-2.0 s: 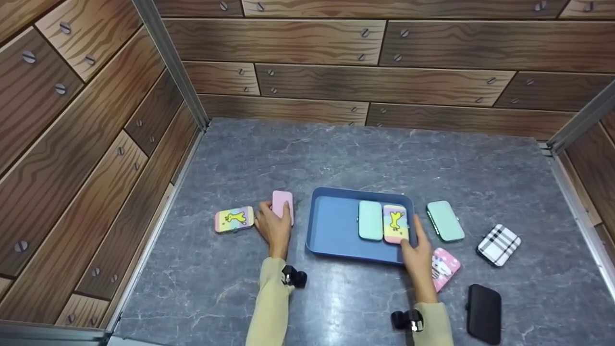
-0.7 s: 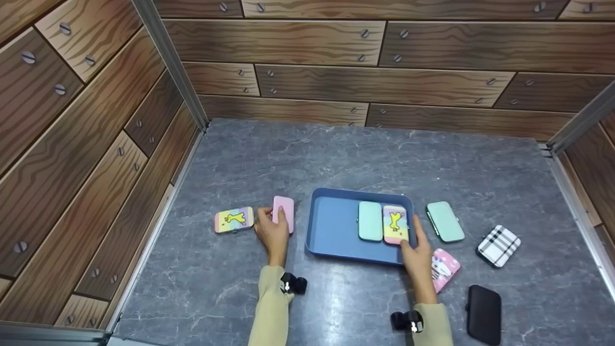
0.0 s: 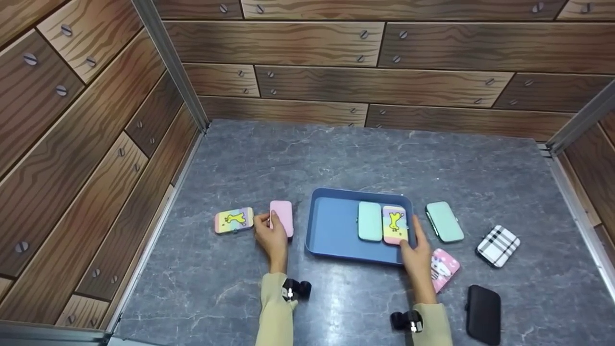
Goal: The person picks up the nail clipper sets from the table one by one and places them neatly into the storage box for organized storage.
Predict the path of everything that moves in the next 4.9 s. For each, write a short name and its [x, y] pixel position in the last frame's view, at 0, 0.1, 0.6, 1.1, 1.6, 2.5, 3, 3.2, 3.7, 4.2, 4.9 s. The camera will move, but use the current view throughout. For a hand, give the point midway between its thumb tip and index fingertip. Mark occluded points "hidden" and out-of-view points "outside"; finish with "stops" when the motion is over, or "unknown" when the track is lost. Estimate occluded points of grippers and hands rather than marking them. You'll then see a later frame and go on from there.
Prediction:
plain pink nail clipper case: [282, 218] [281, 218] [285, 216] [290, 214] [299, 214] [316, 217] [320, 219] stops
left hand: [282, 218] [282, 218] [285, 216] [289, 214] [299, 214] [315, 217] [320, 217] [319, 218] [320, 219] stops

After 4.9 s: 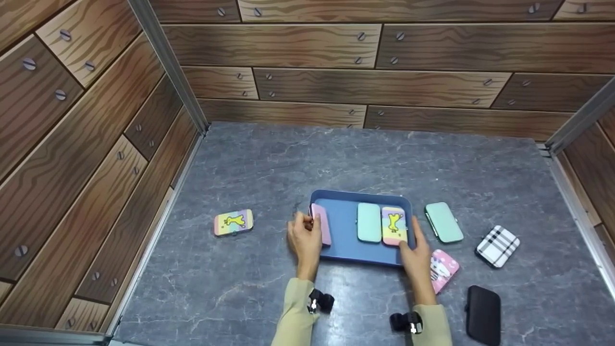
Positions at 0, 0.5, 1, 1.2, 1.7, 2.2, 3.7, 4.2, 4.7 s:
plain pink nail clipper case: [321, 224] [323, 225] [324, 224] [325, 224] [326, 224] [328, 224] [344, 219] stops
left hand: [323, 222] [325, 223] [326, 222] [327, 223] [327, 224] [328, 222] [350, 228] [350, 227] [334, 220]

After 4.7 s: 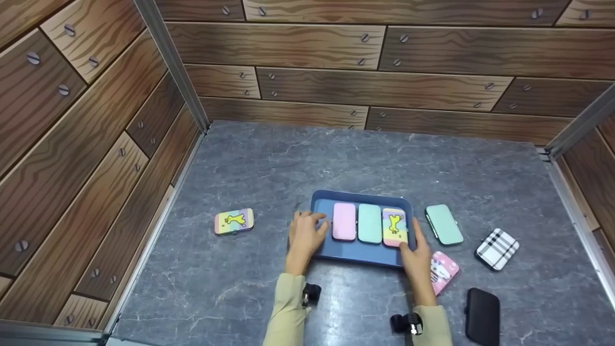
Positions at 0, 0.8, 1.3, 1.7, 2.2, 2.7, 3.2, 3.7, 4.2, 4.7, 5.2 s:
left hand: [334, 221] [285, 222] [264, 225] [260, 226] [257, 229] [255, 226] [252, 228] [250, 223] stops

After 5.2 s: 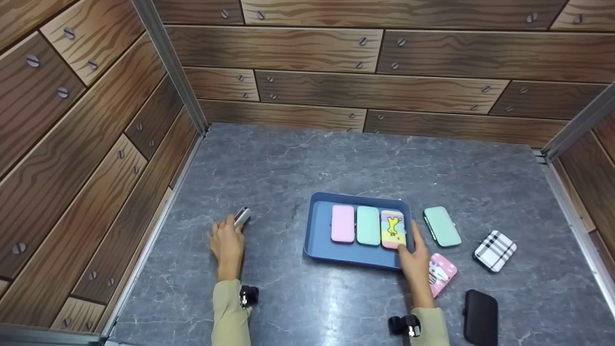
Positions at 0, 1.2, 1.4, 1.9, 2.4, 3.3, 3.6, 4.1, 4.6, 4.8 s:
rainbow cartoon nail clipper case with white back: [237, 220] [251, 223] [256, 223] [265, 221] [274, 220] [293, 218] [300, 219] [310, 220] [316, 220] [319, 220]
left hand: [248, 226] [259, 221] [264, 220] [274, 220] [283, 218] [302, 216] [309, 217] [317, 217] [324, 219] [326, 220]

